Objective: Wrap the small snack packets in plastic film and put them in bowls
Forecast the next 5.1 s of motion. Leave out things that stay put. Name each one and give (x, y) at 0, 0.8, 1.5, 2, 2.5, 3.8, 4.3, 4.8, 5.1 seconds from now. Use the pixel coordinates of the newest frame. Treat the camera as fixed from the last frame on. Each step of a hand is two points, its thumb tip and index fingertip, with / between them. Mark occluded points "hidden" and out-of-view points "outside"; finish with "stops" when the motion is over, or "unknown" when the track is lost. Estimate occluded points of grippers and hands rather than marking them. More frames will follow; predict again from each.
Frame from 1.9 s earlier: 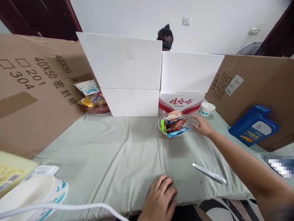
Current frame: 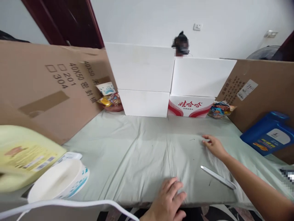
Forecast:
pink plastic bowl: (113, 106) (113, 106) (113, 105) (112, 106) (106, 112) (147, 150) (147, 150) (147, 150) (138, 141)
small white paper bowl with blue pattern: (106, 88) (106, 88) (105, 89) (102, 91) (94, 96) (119, 118) (175, 114) (192, 134) (191, 134)
wrapped yellow and blue snack packets: (105, 102) (105, 102) (105, 102) (107, 104) (97, 110) (138, 144) (138, 144) (138, 144) (132, 142)
wrapped pink snack packet: hidden hidden hidden hidden (111, 104) (143, 126) stops
white cable: (73, 204) (73, 204) outside outside outside stops
left hand: (185, 211)/(187, 197) (113, 108)/(111, 105) (121, 114)/(117, 106) (123, 113)/(121, 107) (117, 115)/(113, 114) (132, 133)/(128, 121) (174, 126)/(175, 124) (192, 139)/(190, 125) (145, 124)/(134, 116)
right hand: (203, 140)/(201, 136) (138, 153)/(137, 154) (44, 180)/(22, 150) unknown

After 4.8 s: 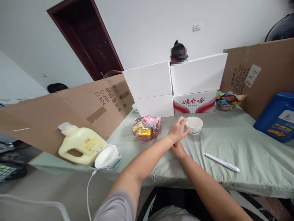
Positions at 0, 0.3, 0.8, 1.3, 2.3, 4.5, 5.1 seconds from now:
pink plastic bowl: (147, 131) (147, 132) (145, 136) (134, 133) (145, 122) (177, 123) (178, 122)
small white paper bowl with blue pattern: (194, 126) (207, 122) stops
wrapped yellow and blue snack packets: (144, 131) (144, 133) (145, 139) (137, 149) (145, 146) stops
wrapped pink snack packet: (150, 121) (151, 121) (149, 125) (136, 126) (144, 132) stops
wrapped blue snack packets: hidden hidden hidden (142, 119) (150, 117) (139, 122) (139, 122)
left hand: (190, 129)/(188, 118) (153, 121)/(146, 116) (152, 127)/(147, 122) unknown
right hand: (167, 141)/(166, 141) (167, 142)/(168, 145) (156, 127)/(157, 132) (144, 130)/(148, 121) (152, 117)/(155, 111) (187, 120)/(189, 121) (216, 160)/(214, 154)

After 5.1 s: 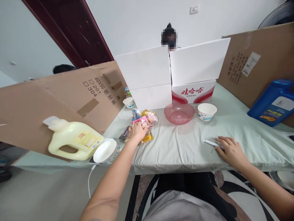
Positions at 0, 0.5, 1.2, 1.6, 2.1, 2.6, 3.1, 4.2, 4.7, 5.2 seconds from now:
white utility knife: (217, 145) (218, 146) (217, 144) (192, 149) (227, 144) (225, 143) (228, 145) stops
red and black snack packets: (137, 128) (143, 126) (189, 144) (187, 142) (187, 146) (190, 145) (187, 145) (195, 153) (210, 123) (179, 114)
sheet of clear plastic film: hidden (143, 126) (189, 140) (186, 139) (188, 143) (193, 144) (179, 143) (180, 143) (187, 144) (188, 145)
left hand: (147, 126)/(142, 124) (146, 127)/(139, 122) (184, 147)/(187, 144) (188, 150)/(182, 135) (190, 154)/(186, 140) (180, 141)/(178, 142) (169, 144)/(170, 142) (176, 156)/(179, 158) stops
right hand: (216, 146)/(214, 141) (218, 147)/(217, 143) (217, 145)/(215, 142) (194, 151)/(192, 147) (197, 145)/(199, 133) (220, 142)/(219, 141) (195, 141)/(192, 135) (191, 159)/(188, 147) (205, 121)/(209, 117) (180, 106)/(182, 101)

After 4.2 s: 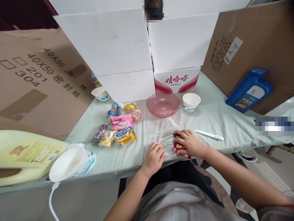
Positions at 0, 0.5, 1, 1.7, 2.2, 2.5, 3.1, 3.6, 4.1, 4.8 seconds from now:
red and black snack packets: (181, 146) (196, 116) (164, 107) stops
sheet of clear plastic film: (166, 138) (173, 139) (174, 140) (173, 140) (170, 148) (170, 144) (171, 142) (171, 142) (173, 146) (174, 144)
left hand: (162, 153)/(165, 155) (162, 153)/(165, 154) (163, 153)/(164, 154) (156, 158)/(160, 160) (163, 132)/(158, 131) (160, 126)/(157, 122) (155, 169)/(157, 167) (151, 156)/(149, 153) (152, 151)/(150, 149) (153, 145)/(149, 143)
right hand: (177, 153)/(174, 141) (191, 114)/(194, 109) (165, 98)/(167, 91) (199, 155)/(197, 156) (202, 162)/(199, 164) (203, 162)/(200, 164) (201, 159)/(197, 158) (201, 158)/(198, 159) (202, 149)/(198, 148) (198, 137)/(197, 133)

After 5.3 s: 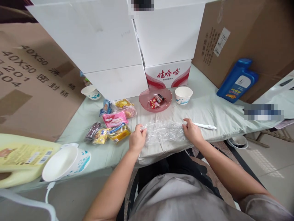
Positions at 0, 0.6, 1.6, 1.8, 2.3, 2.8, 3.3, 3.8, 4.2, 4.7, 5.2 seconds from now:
sheet of clear plastic film: (164, 132) (165, 128) (168, 129) (167, 128) (166, 130) (166, 134) (165, 130) (166, 129) (174, 139) (179, 134) (171, 132)
left hand: (145, 129)/(142, 126) (146, 120)/(142, 121) (157, 137)/(155, 126) (151, 144)/(151, 136) (140, 140)/(144, 140) (142, 143)/(143, 144) (143, 130)/(142, 127) (166, 139)/(162, 127) (179, 151)/(178, 138) (180, 158)/(186, 146) (182, 158)/(183, 143)
right hand: (184, 125)/(184, 120) (183, 123)/(184, 119) (177, 133)/(179, 120) (185, 143)/(183, 133) (190, 140)/(187, 137) (194, 142)/(191, 142) (186, 123)/(186, 123) (168, 142)/(167, 127) (198, 148)/(192, 144) (180, 129)/(178, 126) (170, 126)/(170, 122)

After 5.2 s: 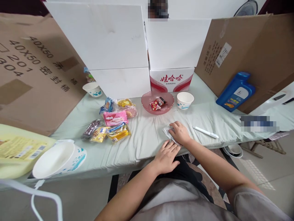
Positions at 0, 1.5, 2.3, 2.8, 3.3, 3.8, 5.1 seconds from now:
sheet of clear plastic film: (171, 135) (171, 138) (168, 132) (171, 131) (187, 101) hidden hidden
wrapped yellow and blue snack packets: (118, 133) (118, 133) (118, 133) (118, 133) (118, 133) (118, 133) (162, 140)
left hand: (180, 162)/(182, 147) (166, 134)/(169, 133) (161, 132)/(167, 132) (167, 136)/(168, 137) (164, 133)/(166, 135) (163, 133)/(165, 135) (168, 152)/(169, 142)
right hand: (170, 129)/(170, 125) (174, 154)/(168, 148) (171, 128)/(171, 127) (177, 124)/(175, 121) (187, 101)/(185, 101) (185, 103)/(185, 104) (197, 129)/(195, 127)

